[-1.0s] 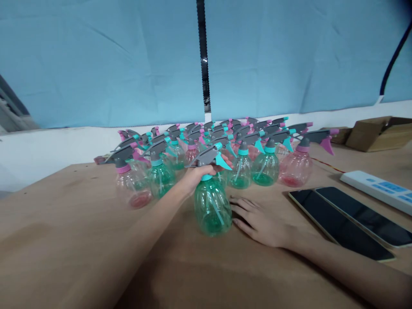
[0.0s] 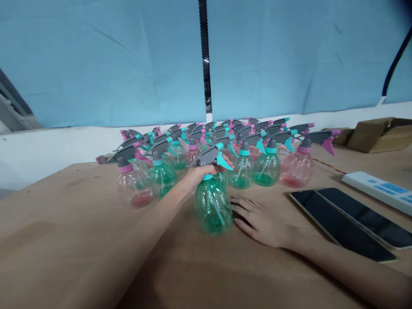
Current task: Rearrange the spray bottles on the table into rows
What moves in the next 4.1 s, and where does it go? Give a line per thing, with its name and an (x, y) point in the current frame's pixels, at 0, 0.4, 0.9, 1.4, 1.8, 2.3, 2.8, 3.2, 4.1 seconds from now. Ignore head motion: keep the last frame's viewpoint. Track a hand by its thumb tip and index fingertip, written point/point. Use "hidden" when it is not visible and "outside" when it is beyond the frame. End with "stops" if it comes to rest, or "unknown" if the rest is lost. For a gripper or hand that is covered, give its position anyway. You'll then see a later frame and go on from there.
green spray bottle: (213, 201) (213, 201) (213, 203) (215, 206) (191, 201) (191, 175) (193, 173) (192, 165) (192, 165)
left hand: (220, 171)/(229, 167) (221, 171)/(231, 168) (220, 175)/(229, 171) (224, 178)/(235, 162) (197, 180)/(193, 178) (193, 190)/(187, 169) (201, 203)/(205, 181) (219, 226)/(222, 205) (219, 226)/(223, 205)

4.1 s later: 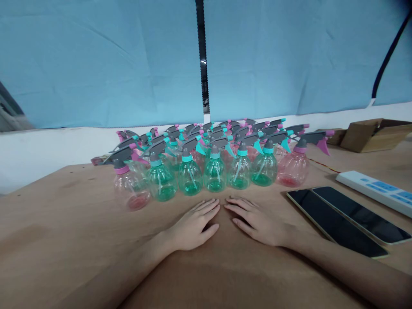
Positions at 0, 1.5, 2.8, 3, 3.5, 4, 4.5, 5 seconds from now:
green spray bottle: (215, 170) (217, 183) (214, 198) stops
left hand: (218, 226)/(222, 206) (224, 151)/(226, 144) (226, 175)/(237, 156) (227, 172)/(233, 155) (221, 176)/(232, 164) (220, 174)/(232, 157) (221, 174)/(232, 158) (216, 173)/(224, 164)

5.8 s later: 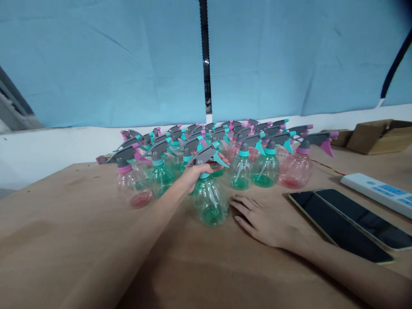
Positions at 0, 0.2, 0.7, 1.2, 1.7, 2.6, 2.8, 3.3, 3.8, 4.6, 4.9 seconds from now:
green spray bottle: (210, 195) (211, 196) (217, 199) (215, 179) (217, 171) stops
left hand: (214, 168)/(219, 160) (214, 171)/(222, 161) (229, 176)/(234, 169) (218, 190)/(207, 167) (217, 193)/(221, 178) unknown

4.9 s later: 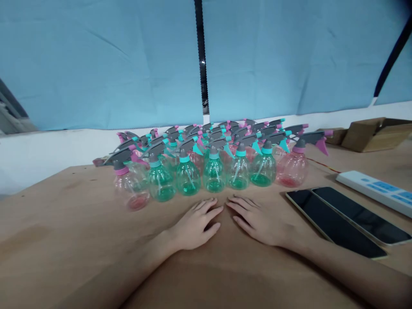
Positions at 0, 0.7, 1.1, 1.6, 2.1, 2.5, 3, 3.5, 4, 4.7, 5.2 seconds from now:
green spray bottle: (239, 169) (238, 167) (242, 173) (215, 192) (213, 196) (212, 206) stops
left hand: (218, 224)/(223, 209) (247, 141)/(247, 137) (254, 145)/(254, 138) (222, 159)/(224, 151) (223, 168)/(214, 156) (220, 179)/(226, 169) (213, 172)/(223, 162) (217, 175)/(229, 160) (218, 175)/(228, 162) (217, 177)/(227, 161) (219, 176)/(230, 157)
right hand: (235, 217)/(226, 204) (235, 217)/(226, 204) (233, 227)/(221, 215) (232, 249)/(217, 245) (239, 210)/(230, 203) stops

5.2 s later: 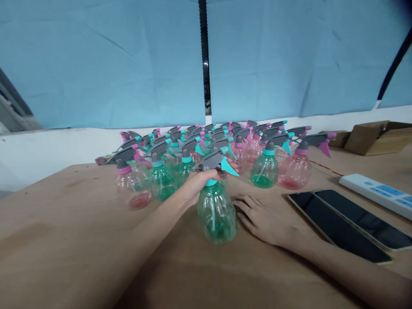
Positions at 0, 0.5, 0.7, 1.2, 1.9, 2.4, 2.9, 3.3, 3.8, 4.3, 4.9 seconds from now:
green spray bottle: (216, 206) (215, 205) (215, 205) (215, 206) (227, 210) (245, 186) (242, 173) (239, 171) stops
left hand: (222, 177)/(233, 158) (219, 176)/(231, 163) (219, 175)/(230, 165) (219, 176)/(230, 161) (237, 183)/(242, 170) (226, 226)/(224, 195) (228, 232)/(229, 202) (231, 232)/(225, 205) (229, 231)/(221, 205) (229, 230)/(222, 203) unknown
right hand: (241, 214)/(231, 205) (241, 213)/(230, 206) (241, 214)/(231, 205) (241, 213)/(231, 205) (231, 235)/(234, 189) (242, 201)/(252, 166) (240, 182)/(250, 157) (242, 184)/(247, 162) (232, 230)/(226, 208) (231, 230)/(222, 209) unknown

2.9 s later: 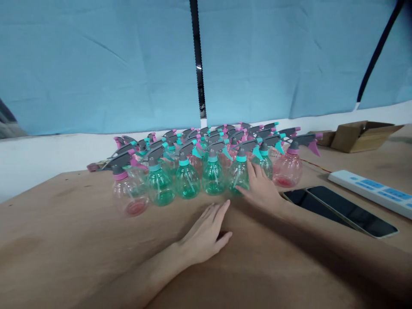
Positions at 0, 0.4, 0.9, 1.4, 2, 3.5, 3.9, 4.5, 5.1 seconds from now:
green spray bottle: (263, 164) (263, 164) (263, 164) (263, 164) (263, 164) (261, 168) (267, 174) (222, 202) (220, 206)
left hand: (228, 232)/(228, 203) (231, 233)/(224, 206) (229, 232)/(220, 206) (229, 231)/(221, 205) unknown
right hand: (237, 183)/(246, 158) (240, 185)/(243, 163) (232, 230)/(225, 209) (231, 230)/(221, 211) unknown

